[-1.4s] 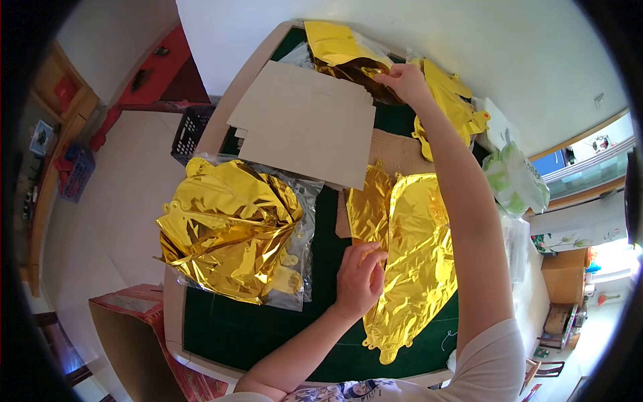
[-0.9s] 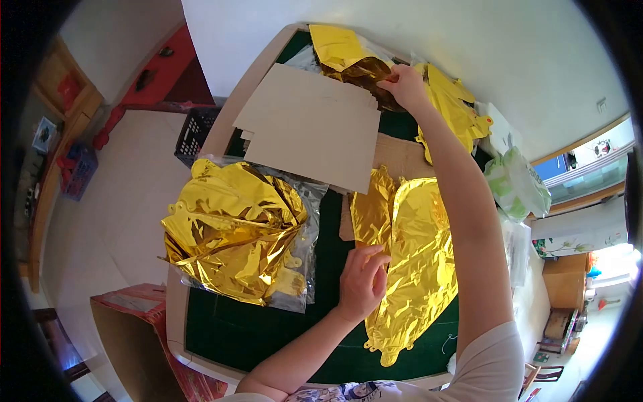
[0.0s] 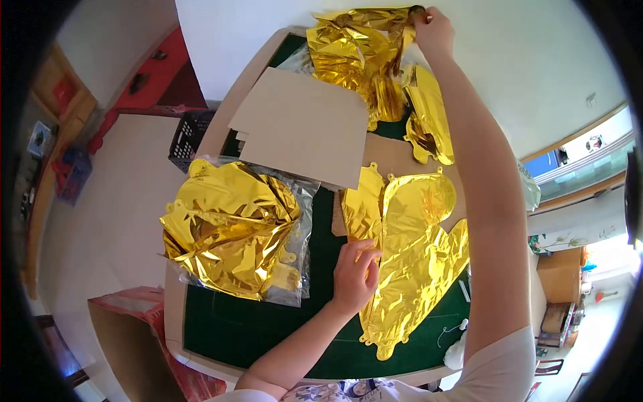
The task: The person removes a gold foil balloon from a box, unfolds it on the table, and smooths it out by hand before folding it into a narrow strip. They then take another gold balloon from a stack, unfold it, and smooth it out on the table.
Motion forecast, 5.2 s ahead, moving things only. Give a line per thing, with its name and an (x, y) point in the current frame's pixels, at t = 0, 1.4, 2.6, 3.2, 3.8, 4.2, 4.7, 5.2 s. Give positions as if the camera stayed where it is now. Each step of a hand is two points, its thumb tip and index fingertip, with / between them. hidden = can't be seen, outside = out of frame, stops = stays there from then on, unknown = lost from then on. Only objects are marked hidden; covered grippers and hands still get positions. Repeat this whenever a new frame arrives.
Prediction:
gold foil balloon: (364, 32) hidden (312, 363) (302, 345) (327, 370) (327, 368) (317, 391) (416, 360)
left hand: (372, 260)/(378, 253) (359, 59)/(366, 36) (268, 342)/(276, 336) (262, 316)/(252, 300) (311, 374)/(306, 353) (293, 367)/(296, 355) outside outside
right hand: (406, 20)/(412, 18) outside outside (319, 359)/(318, 351) (337, 379)/(341, 344) (333, 384)/(332, 364) (388, 391)/(393, 376) (482, 294)/(493, 290)

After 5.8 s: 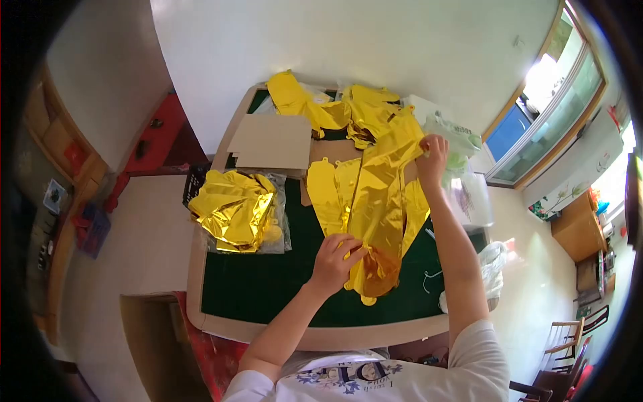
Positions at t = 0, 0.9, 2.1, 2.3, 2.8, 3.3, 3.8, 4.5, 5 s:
gold foil balloon: (382, 196) (369, 212) (371, 223) (373, 218) (373, 217) (370, 218) (371, 219) (376, 221) (371, 226)
left hand: (356, 258)/(364, 251) (353, 263)/(359, 260) (365, 288)/(368, 280) (365, 288)/(369, 281) (351, 210)/(349, 192) (363, 263)/(365, 246) (369, 279)/(376, 263) (364, 227)/(364, 209) unknown
right hand: (422, 151)/(423, 146) (406, 182)/(401, 172) (392, 266)/(396, 258) (374, 250)/(376, 237) (371, 252)/(371, 237) (381, 247)/(380, 235) (398, 247)/(395, 241) (408, 230)/(412, 224) (395, 225)/(396, 219)

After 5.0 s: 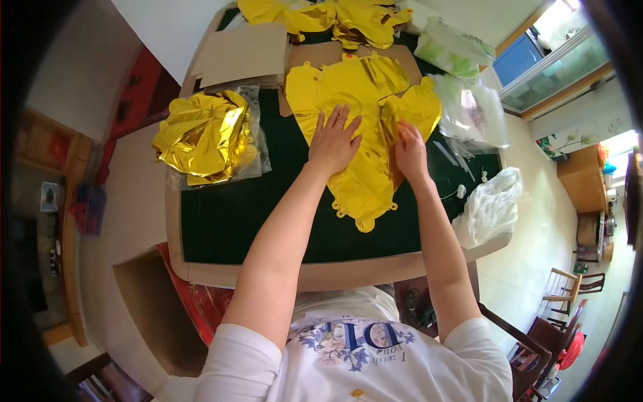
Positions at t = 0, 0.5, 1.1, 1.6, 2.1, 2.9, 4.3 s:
gold foil balloon: (368, 136) (364, 136) (364, 135) (368, 133) (368, 137) (373, 124) (378, 126)
right hand: (397, 135)/(398, 127) (376, 146)/(373, 130) (372, 134)/(372, 116) (384, 121)/(385, 108) (368, 103)/(365, 84) (380, 144)/(379, 123) (387, 144)/(393, 144)

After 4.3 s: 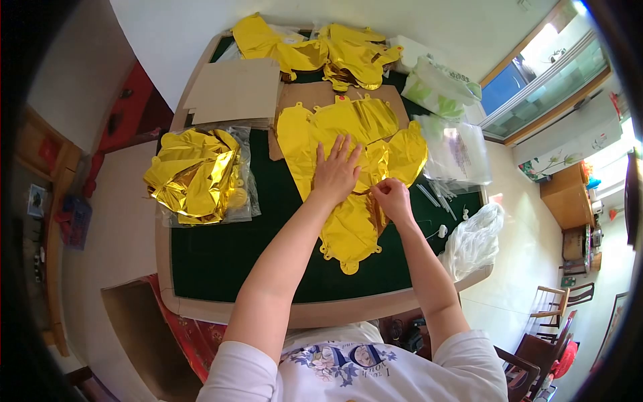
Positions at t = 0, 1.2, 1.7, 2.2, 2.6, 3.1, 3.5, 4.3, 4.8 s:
left hand: (358, 168)/(359, 145) (307, 188)/(307, 167) (341, 191)/(335, 167) unknown

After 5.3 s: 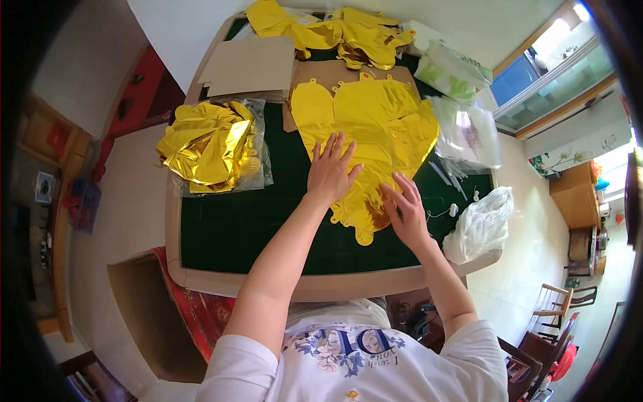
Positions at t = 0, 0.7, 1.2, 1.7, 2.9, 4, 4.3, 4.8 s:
left hand: (360, 166)/(352, 142) (371, 207)/(380, 184) (367, 205)/(377, 181) unknown
right hand: (387, 204)/(383, 186) (373, 251)/(362, 236) (373, 251)/(363, 236) (373, 252)/(362, 236) (408, 153)/(418, 141) (402, 163)/(401, 148) (399, 164)/(394, 151) (402, 159)/(401, 140)

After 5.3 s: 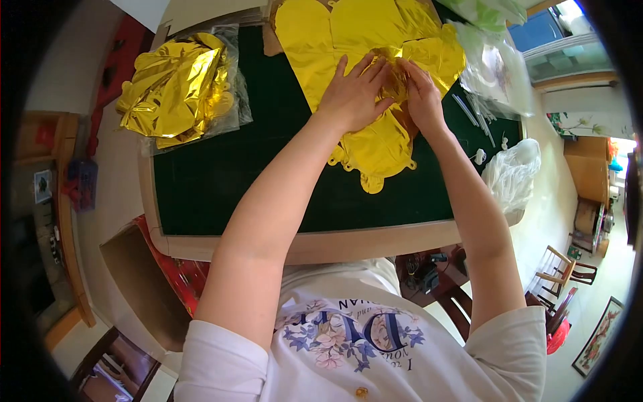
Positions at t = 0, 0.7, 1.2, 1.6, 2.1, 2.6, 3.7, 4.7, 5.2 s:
right hand: (410, 79)/(402, 60) (401, 82)/(396, 64) (428, 30)/(441, 22) (412, 22)/(434, 28) outside (394, 43)/(398, 17) (377, 9)/(375, 1) (450, 50)/(460, 47) (441, 71)/(435, 55)

